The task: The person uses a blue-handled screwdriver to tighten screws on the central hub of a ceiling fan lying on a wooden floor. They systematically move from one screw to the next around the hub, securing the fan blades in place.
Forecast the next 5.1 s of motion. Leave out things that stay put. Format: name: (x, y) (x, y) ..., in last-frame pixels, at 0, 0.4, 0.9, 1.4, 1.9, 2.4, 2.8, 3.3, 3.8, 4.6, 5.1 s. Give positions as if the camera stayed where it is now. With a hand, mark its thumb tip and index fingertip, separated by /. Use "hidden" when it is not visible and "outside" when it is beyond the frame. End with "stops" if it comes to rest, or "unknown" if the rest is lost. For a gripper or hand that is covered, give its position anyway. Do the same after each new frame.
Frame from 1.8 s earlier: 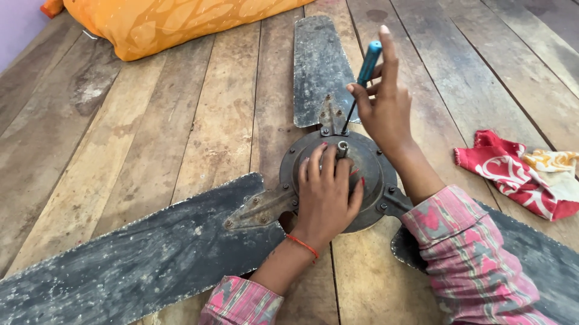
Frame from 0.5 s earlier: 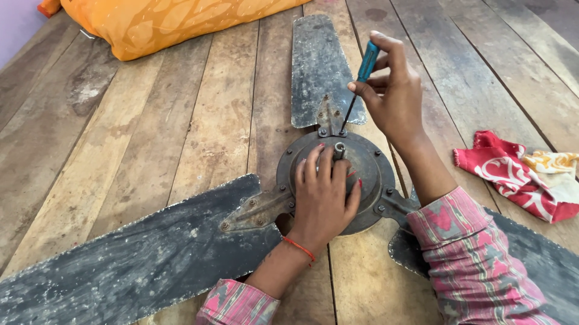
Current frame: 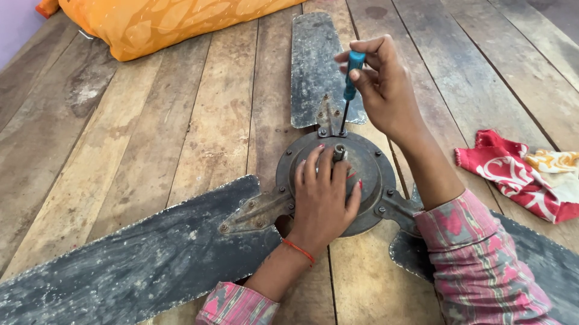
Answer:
blue-handled screwdriver: (351, 86) (356, 84) (361, 83) (348, 88) (355, 78) (351, 84) (351, 86) (351, 83) (353, 81) (386, 92) (412, 128)
right hand: (352, 71)/(355, 51) (351, 79)/(356, 51) (346, 73)/(364, 38) (346, 85)/(339, 56) (334, 80)/(362, 44) (348, 83)/(344, 46) (352, 91)/(347, 51) (350, 86)/(353, 46) (358, 84)/(358, 41) (382, 95)/(405, 51) (401, 130)/(446, 97)

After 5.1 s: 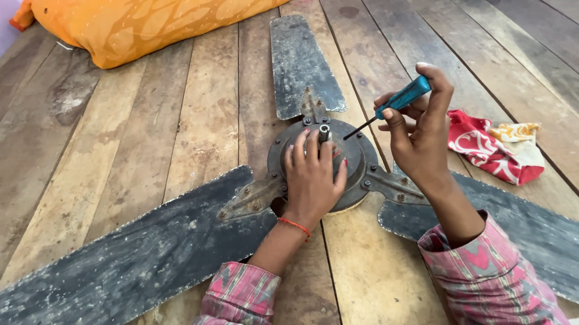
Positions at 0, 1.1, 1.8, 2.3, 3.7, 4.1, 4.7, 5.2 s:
blue-handled screwdriver: (394, 104) (401, 107) (407, 98) (407, 97) (395, 100) (395, 106) (409, 101) (405, 97)
right hand: (385, 107)/(421, 72) (403, 111)/(410, 66) (396, 100)/(427, 58) (393, 99)/(430, 57) (393, 117)/(404, 59) (397, 118)/(407, 67) (397, 113)/(433, 57) (394, 107)/(416, 51)

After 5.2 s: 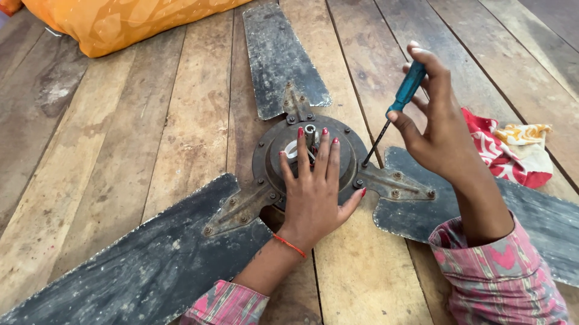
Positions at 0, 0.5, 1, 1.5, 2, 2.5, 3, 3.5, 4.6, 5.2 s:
blue-handled screwdriver: (400, 104) (396, 107) (395, 112) (396, 113) (395, 112) (401, 107) (389, 112) (392, 121) (385, 124) (389, 119)
right hand: (388, 114)/(413, 53) (397, 108)/(410, 61) (405, 113)/(415, 69) (412, 113)/(420, 70) (402, 110)/(413, 66) (407, 106)/(421, 59) (404, 113)/(407, 69) (398, 118)/(407, 72) (379, 134)/(398, 80) (368, 134)/(403, 71)

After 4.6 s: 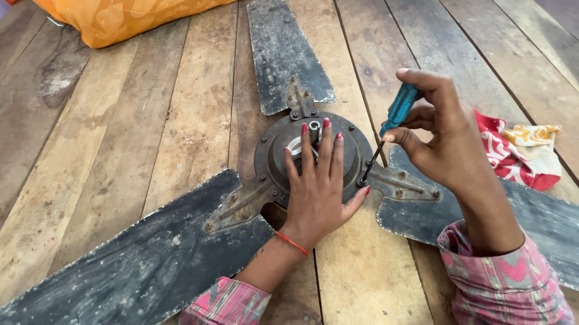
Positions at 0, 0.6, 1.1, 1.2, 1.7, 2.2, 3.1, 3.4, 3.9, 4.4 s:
right hand: (387, 132)/(408, 77) (375, 132)/(414, 67) (392, 117)/(419, 76) (397, 121)/(427, 84) (384, 115)/(407, 67) (401, 129)/(405, 84) (387, 127)/(423, 71) (388, 121)/(423, 65) (386, 126)/(411, 78) (396, 129)/(396, 81)

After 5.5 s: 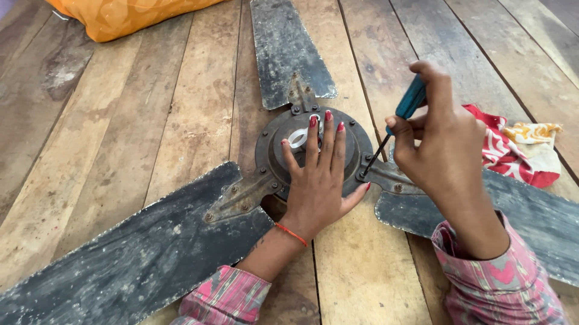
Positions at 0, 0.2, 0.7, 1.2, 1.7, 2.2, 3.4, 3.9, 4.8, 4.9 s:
blue-handled screwdriver: (399, 117) (386, 120) (383, 125) (296, 150) (287, 142) (290, 135) (277, 142) (282, 137) (266, 140) (269, 137)
left hand: (367, 187)/(337, 127) (368, 187)/(338, 128) (355, 197)/(322, 137) (305, 234)/(271, 171) (303, 240)/(271, 175) (294, 235)/(271, 176) (302, 240)/(270, 177) stops
right hand: (392, 115)/(417, 64) (381, 122)/(395, 72) (375, 123)/(390, 76) (297, 150)/(297, 104) (291, 151)/(284, 99) (285, 144)/(295, 86) (282, 139)/(268, 99) (273, 138)/(282, 91) (269, 147)/(251, 95) (271, 143)/(259, 94)

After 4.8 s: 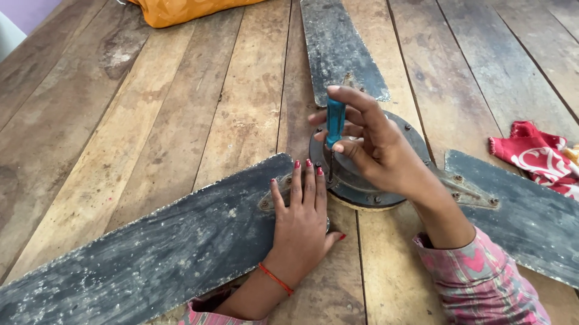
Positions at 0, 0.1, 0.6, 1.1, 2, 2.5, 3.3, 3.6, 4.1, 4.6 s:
blue-handled screwdriver: (334, 135) (335, 132) (352, 131) (347, 138) (343, 127) (346, 131) (358, 120) (353, 115) (351, 116) (348, 119)
right hand: (333, 142)/(329, 90) (333, 138)/(334, 90) (336, 144)/(363, 83) (348, 137)/(348, 87) (326, 128)/(360, 79) (344, 138)/(350, 83) (343, 130)/(374, 72) (343, 122)/(373, 68) (339, 126)/(369, 71) (338, 129)/(363, 72)

